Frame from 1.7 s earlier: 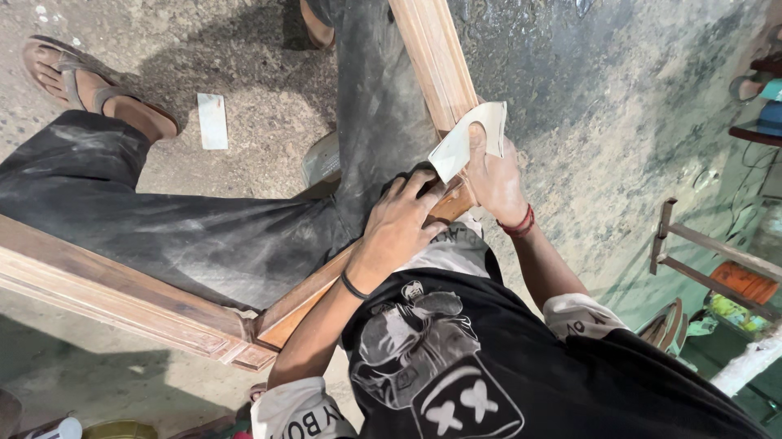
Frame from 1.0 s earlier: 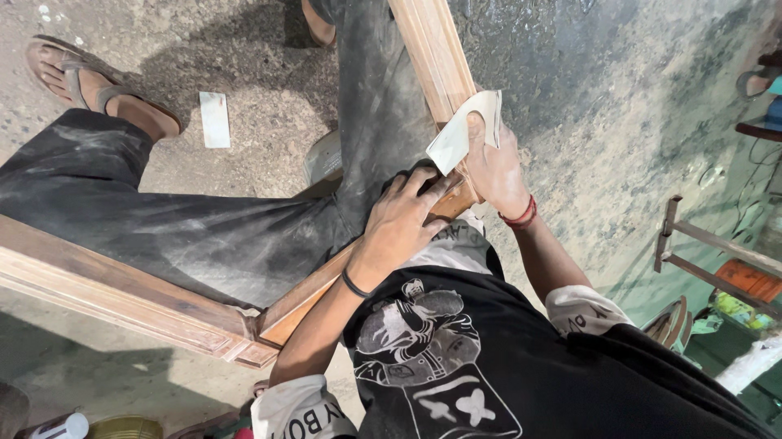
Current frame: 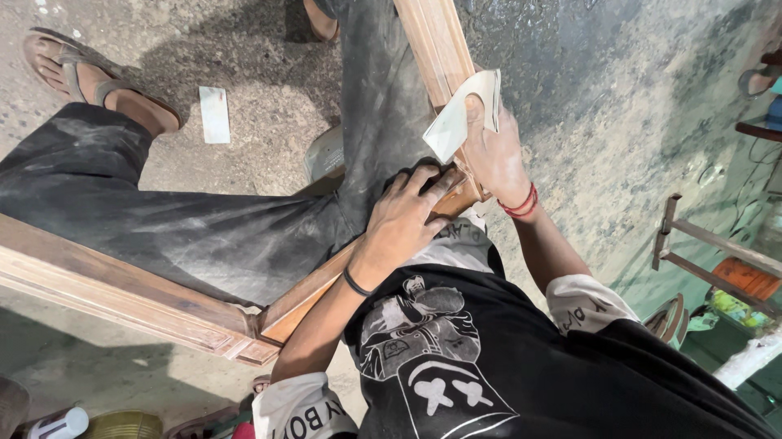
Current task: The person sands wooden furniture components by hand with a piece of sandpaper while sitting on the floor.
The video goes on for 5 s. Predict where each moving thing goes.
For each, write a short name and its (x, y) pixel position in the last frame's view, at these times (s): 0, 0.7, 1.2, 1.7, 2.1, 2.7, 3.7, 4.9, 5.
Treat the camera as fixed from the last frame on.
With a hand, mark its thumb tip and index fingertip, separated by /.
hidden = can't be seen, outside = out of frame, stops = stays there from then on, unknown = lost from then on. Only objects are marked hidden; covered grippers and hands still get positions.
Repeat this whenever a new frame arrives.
folded white sandpaper: (461, 111) (457, 108) (456, 103) (456, 101) (455, 99) (455, 94) (455, 85) (451, 76) (451, 75)
right hand: (469, 99)/(462, 101) (467, 94)/(461, 94) (466, 89)/(463, 81) (465, 87)/(462, 72) (465, 86)/(459, 77) (464, 81)/(455, 82) (461, 75)/(455, 76) (460, 62)/(441, 72) (460, 62)/(442, 71)

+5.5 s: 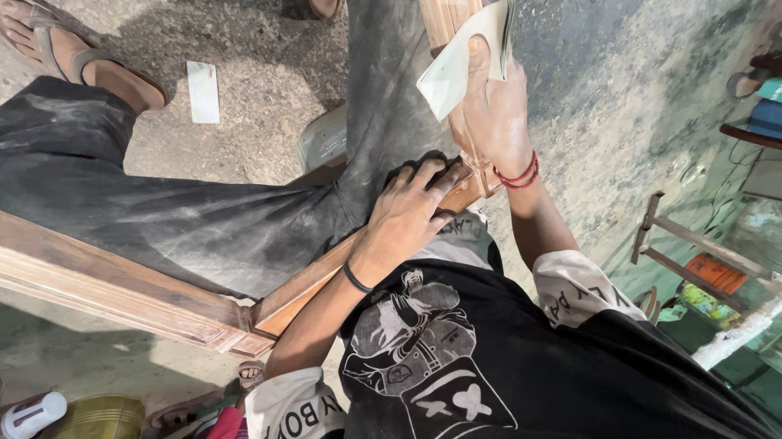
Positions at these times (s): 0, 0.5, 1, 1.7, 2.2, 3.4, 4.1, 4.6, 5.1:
folded white sandpaper: (463, 54) (462, 46) (457, 39) (453, 34) (448, 31) (438, 22) (426, 23) (420, 22) (420, 20)
right hand: (475, 40)/(447, 50) (472, 34)/(449, 51) (469, 26)/(452, 29) (465, 17)/(450, 26) (459, 8)/(444, 27) outside/(467, 6) (465, 23)/outside (462, 16)/outside (462, 16)/outside

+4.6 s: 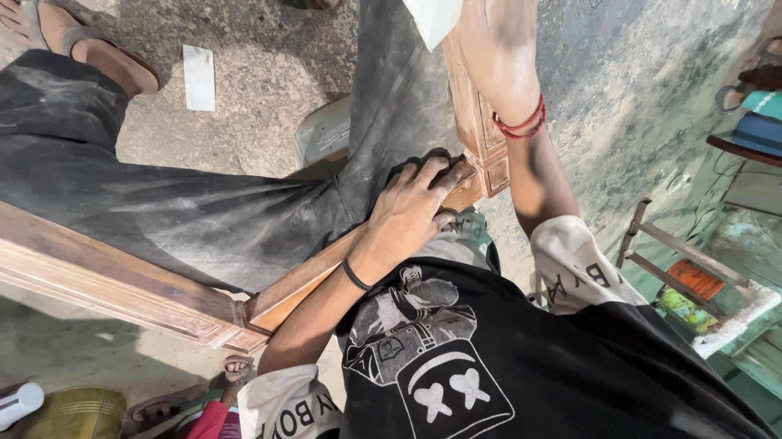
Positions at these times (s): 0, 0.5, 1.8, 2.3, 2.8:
folded white sandpaper: (435, 15) (435, 13) hidden hidden (490, 133)
left hand: (451, 219)/(466, 164) (450, 220)/(461, 167) (447, 221)/(458, 169) (445, 223)/(464, 167) (444, 224)/(457, 178)

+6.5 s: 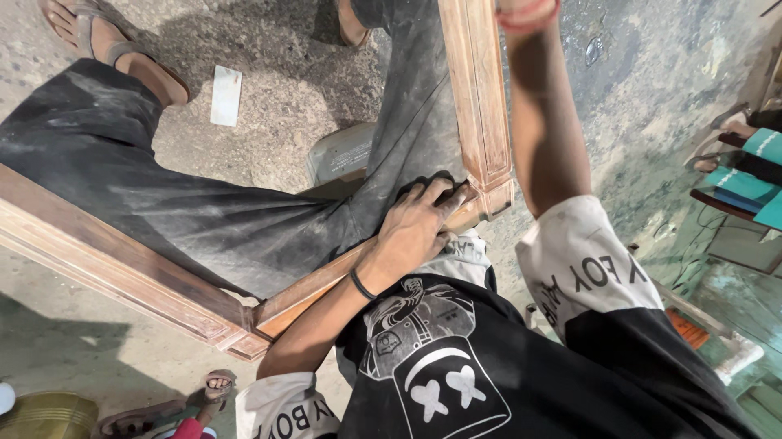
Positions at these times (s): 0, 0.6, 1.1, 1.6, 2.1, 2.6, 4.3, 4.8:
U-shaped wooden leg frame: (359, 256) (355, 251) (357, 242) (352, 245) (347, 239) (354, 240) (359, 246) (358, 250)
folded white sandpaper: hidden (486, 168) (474, 131) (459, 78) (476, 157) (437, 40) outside hidden
left hand: (447, 236)/(464, 188) (443, 236)/(459, 193) (446, 227)/(465, 178) (441, 228)/(457, 179) (439, 223)/(451, 185) (445, 219)/(461, 171) (451, 225)/(470, 175) (449, 226)/(468, 176)

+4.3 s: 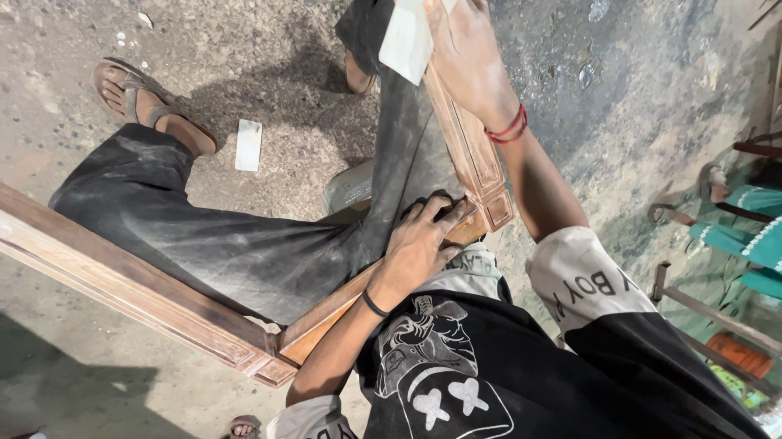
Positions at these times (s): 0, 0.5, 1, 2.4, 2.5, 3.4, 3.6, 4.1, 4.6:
U-shaped wooden leg frame: (369, 278) (369, 282) (369, 281) (355, 292) (345, 295) (329, 283) (334, 286) (337, 305) (349, 335)
folded white sandpaper: (411, 34) hidden hidden (391, 78) (385, 77) (389, 56) (407, 101) (397, 142) (440, 186)
left hand: (456, 252)/(468, 203) (455, 253)/(467, 205) (454, 258)/(464, 206) (452, 262)/(455, 214) (450, 260)/(454, 211) (144, 220)/outside (151, 235)/(5, 200) (394, 292)/(361, 260) (415, 337)/(358, 279)

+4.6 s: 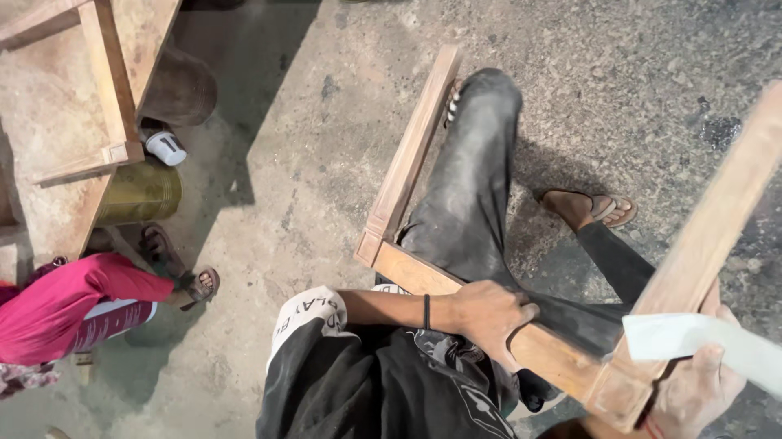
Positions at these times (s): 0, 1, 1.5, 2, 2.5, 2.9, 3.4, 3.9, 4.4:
U-shaped wooden leg frame: (489, 320) (415, 200) (372, 186) (367, 193) (376, 184) (379, 171) (379, 167) (374, 160) (383, 165)
folded white sandpaper: (706, 341) (581, 303) (568, 293) (551, 289) (546, 277) (553, 259) (544, 247) (545, 238) (562, 256)
left hand: (507, 380)/(524, 312) (419, 206)/(423, 193) (374, 145)/(385, 157) (362, 141)/(379, 158) (388, 170)/(382, 167) (394, 128)/(361, 97) (400, 106)/(373, 66) (389, 127)/(386, 131) (399, 181)/(394, 149)
right hand: (677, 307)/(674, 275) (591, 303)/(592, 282) (576, 292)/(570, 273) (560, 288)/(555, 272) (552, 277)/(548, 266) (558, 258)/(556, 254) (553, 247)/(552, 244) (551, 239)/(553, 237) (565, 254)/(565, 250)

